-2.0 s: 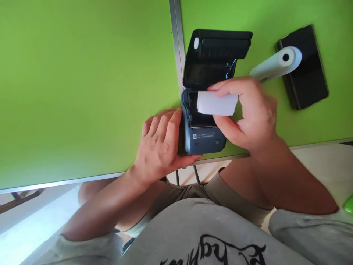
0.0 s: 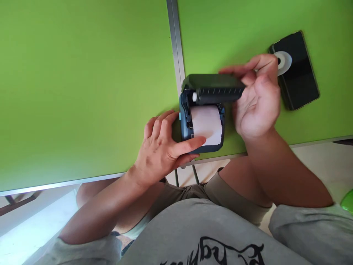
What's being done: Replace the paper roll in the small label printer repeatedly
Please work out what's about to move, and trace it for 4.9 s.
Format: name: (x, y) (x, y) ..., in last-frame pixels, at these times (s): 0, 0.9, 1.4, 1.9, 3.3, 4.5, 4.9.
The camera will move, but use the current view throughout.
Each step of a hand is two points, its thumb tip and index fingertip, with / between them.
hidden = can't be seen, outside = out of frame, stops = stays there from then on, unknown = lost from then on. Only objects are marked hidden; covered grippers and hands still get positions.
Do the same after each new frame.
thin paper roll with wide black core: (206, 118) (209, 135) stops
left hand: (194, 152)/(204, 135) (198, 153)/(196, 117) (204, 156)/(183, 105) (203, 156)/(181, 104) (203, 154)/(185, 109) (202, 157)/(183, 113) (199, 153)/(184, 110)
right hand: (250, 85)/(242, 73) (201, 120)/(197, 92) (215, 102)/(202, 92) (212, 100)/(200, 91) (213, 98)/(205, 94) (211, 130)/(213, 96) unknown

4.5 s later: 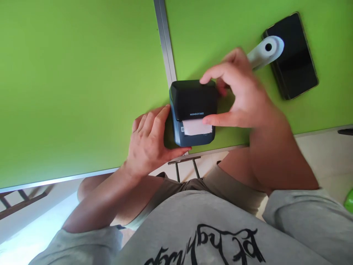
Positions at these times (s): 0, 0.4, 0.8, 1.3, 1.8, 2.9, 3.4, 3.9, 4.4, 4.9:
thin paper roll with wide black core: (197, 127) (197, 127) (193, 109) (262, 54) (231, 70) (225, 63) stops
thick paper roll with narrow core: (263, 54) (263, 54) (263, 54) (263, 54) (263, 54) (263, 54) (258, 56) (231, 73) (196, 95) (193, 101)

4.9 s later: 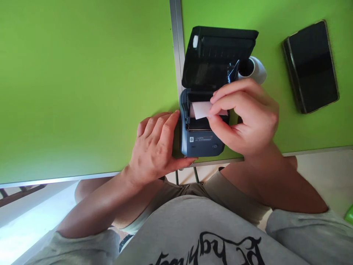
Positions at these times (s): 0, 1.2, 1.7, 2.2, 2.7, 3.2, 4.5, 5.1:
thick paper roll with narrow core: (206, 110) (206, 121) (208, 138) stops
left hand: (199, 160)/(182, 113) (194, 156)/(203, 138) (194, 160)/(205, 136) (195, 156)/(197, 120) (195, 156)/(200, 123) (195, 156)/(201, 123) (201, 161)/(181, 106) (200, 157)/(179, 107)
right hand: (213, 111)/(211, 121) (240, 110)/(254, 65) (269, 94)/(255, 101) (218, 103)/(248, 122) (213, 106)/(248, 122) (213, 110)/(248, 127) (215, 105)/(244, 123) (218, 102)/(244, 122)

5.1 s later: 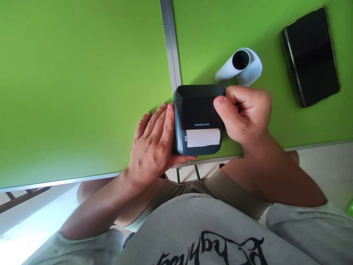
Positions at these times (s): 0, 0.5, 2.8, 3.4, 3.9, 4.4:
thick paper roll with narrow core: (203, 138) (203, 138) (203, 138) (201, 111) (207, 105) (324, 38)
right hand: (211, 99)/(240, 119) (215, 103)/(239, 119) (210, 113)/(249, 121) (207, 108)/(204, 101) (207, 116)/(200, 85) (291, 40)/(306, 36)

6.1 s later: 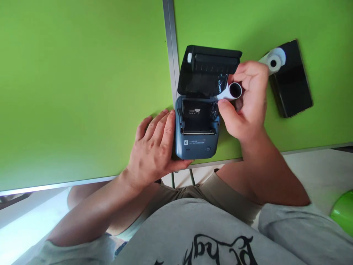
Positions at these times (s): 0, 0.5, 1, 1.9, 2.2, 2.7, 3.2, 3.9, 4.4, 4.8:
thin paper roll with wide black core: (231, 92) (230, 98) (231, 87) (236, 91) (234, 93) (247, 95) (224, 104) (201, 114) (199, 112) (199, 124)
left hand: (196, 161)/(177, 111) (196, 162)/(177, 111) (197, 165)/(177, 111) (197, 165)/(175, 113) (197, 165)/(176, 113) (197, 166)/(176, 112) (197, 163)/(177, 111) (196, 160)/(177, 111) (195, 159)/(177, 112) (192, 160)/(192, 124)
right hand: (220, 101)/(230, 72) (219, 106)/(227, 76) (227, 96)/(241, 69) (216, 102)/(221, 81) (221, 93)/(229, 76) (260, 87)/(249, 69) unknown

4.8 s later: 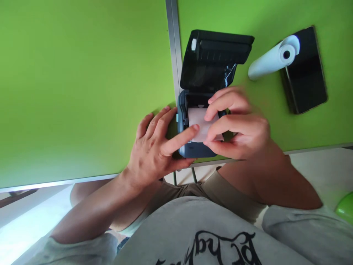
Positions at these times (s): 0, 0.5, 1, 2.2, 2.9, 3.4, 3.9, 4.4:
thin paper roll with wide black core: (203, 120) (203, 123) (204, 123) (205, 142) stops
left hand: (195, 159)/(195, 120) (191, 157)/(200, 134) (191, 156)/(199, 136) (192, 155)/(198, 126) (197, 159)/(183, 111) (198, 159)/(183, 112) (198, 160)/(179, 106) (198, 160)/(178, 107)
right hand: (203, 137)/(210, 141) (240, 90)/(240, 82) (296, 79)/(272, 52) (202, 129)/(201, 99) (214, 114)/(200, 97) (231, 97)/(210, 94) (233, 94)/(214, 92) (228, 95)/(212, 96)

